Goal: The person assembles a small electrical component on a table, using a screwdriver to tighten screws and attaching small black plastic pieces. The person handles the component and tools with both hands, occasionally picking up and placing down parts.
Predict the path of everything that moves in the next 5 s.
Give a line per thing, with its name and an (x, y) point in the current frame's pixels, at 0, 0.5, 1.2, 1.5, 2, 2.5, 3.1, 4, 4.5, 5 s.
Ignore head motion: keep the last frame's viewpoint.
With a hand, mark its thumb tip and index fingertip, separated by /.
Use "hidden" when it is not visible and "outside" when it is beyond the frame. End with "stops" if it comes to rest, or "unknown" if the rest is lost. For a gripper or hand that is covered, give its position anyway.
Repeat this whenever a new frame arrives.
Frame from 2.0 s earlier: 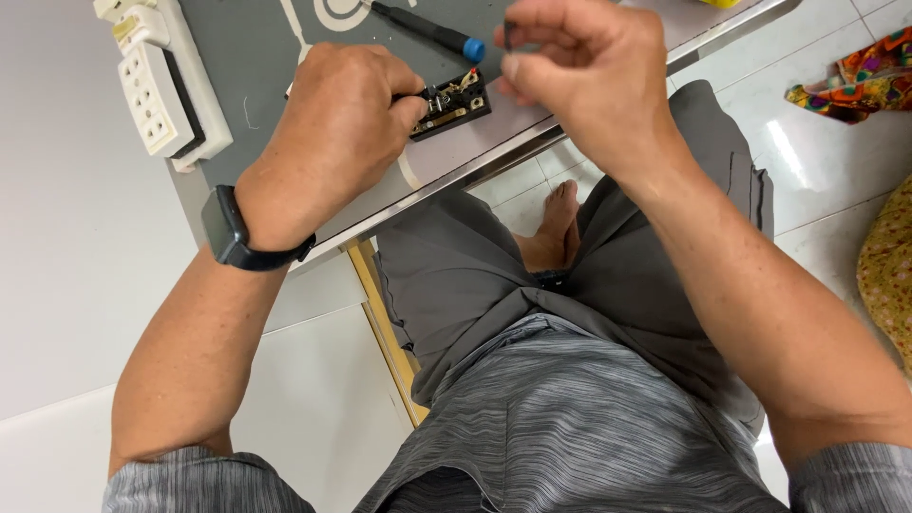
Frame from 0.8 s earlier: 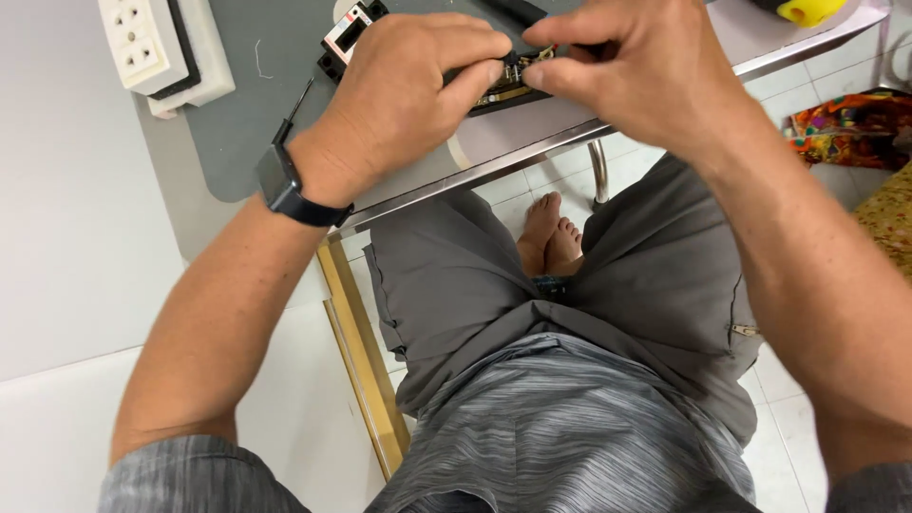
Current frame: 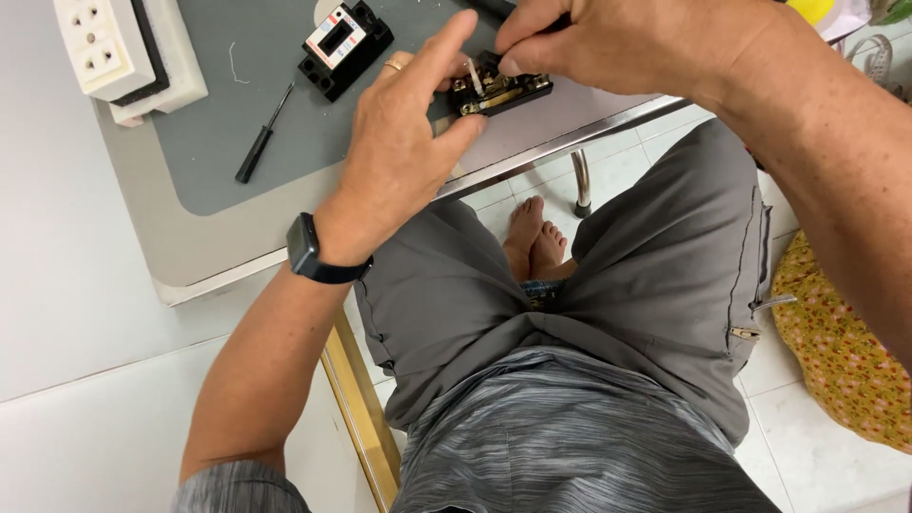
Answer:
open black switch base with brass contacts: (502, 87) (501, 95) (497, 100) (499, 99) (496, 94) (489, 95) (521, 80) (508, 87) stops
small black plastic lever piece: (489, 61) (485, 70) (476, 77) (485, 73) (480, 68) (483, 76) hidden hidden hidden hidden
left hand: (471, 121)/(470, 17) (460, 102)/(472, 56) (472, 90)/(477, 77) (471, 92)/(477, 80) (470, 87)/(475, 78) (473, 100)/(484, 33) (513, 58)/(525, 46) (514, 54)/(523, 61) (476, 80)/(524, 49) (501, 87)/(523, 45)
right hand: (510, 54)/(506, 63) (491, 64)/(517, 70) (490, 62)/(502, 79) (509, 60)/(563, 64) (509, 62)/(532, 68) (515, 52)/(551, 73) (552, 124)/(558, 49) (549, 101)/(534, 53) (545, 99)/(532, 50) (553, 95)/(538, 53)

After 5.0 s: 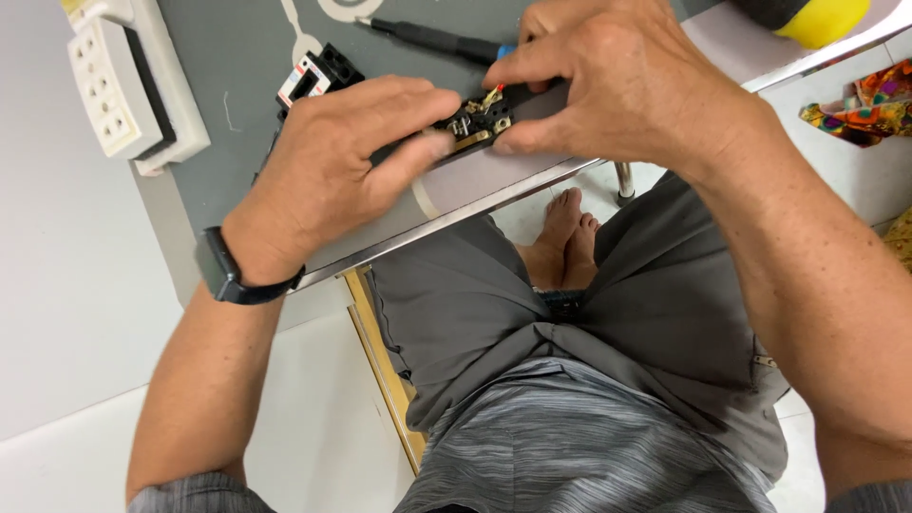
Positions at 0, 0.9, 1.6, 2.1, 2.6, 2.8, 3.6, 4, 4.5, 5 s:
small black plastic lever piece: hidden (544, 126) (515, 144) (516, 103) (533, 101) (517, 172) (496, 254) (495, 254) (427, 123) (412, 135)
left hand: (441, 139)/(455, 98) (421, 126)/(439, 105) (414, 136)/(437, 112) (414, 137)/(435, 112) (425, 131)/(430, 109) (464, 179)/(452, 133) (494, 266)/(497, 238) (494, 251)/(475, 251) (435, 136)/(431, 114) (418, 144)/(423, 126)
right hand: (511, 132)/(490, 90) (535, 141)/(529, 104) (492, 152)/(515, 155) (498, 128)/(519, 121) (521, 127)/(543, 116) (503, 201)/(526, 176) (506, 289)/(507, 275) (502, 260)/(500, 233) (485, 121)/(468, 15) (469, 132)/(426, 42)

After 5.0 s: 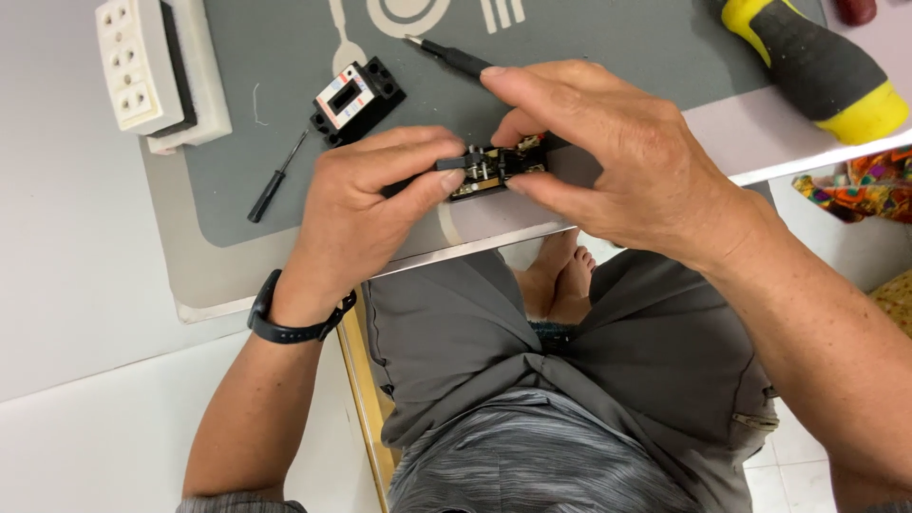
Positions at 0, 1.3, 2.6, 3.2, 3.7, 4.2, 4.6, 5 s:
small black plastic lever piece: (453, 162) (478, 160) (493, 166) (501, 162) (505, 164) (503, 161) hidden hidden
left hand: (457, 172)/(465, 156) (469, 171)/(480, 142) (476, 172)/(488, 159) (487, 171)/(497, 155) (490, 170)/(502, 156) (489, 171)/(501, 149) (485, 165)/(468, 179) (474, 161)/(428, 193)
right hand: (509, 168)/(492, 81) (538, 164)/(463, 90) (520, 159)/(450, 83) (529, 173)/(492, 81) (516, 181)/(479, 151) (553, 179)/(551, 124) (523, 176)/(509, 139) (511, 185)/(492, 150)

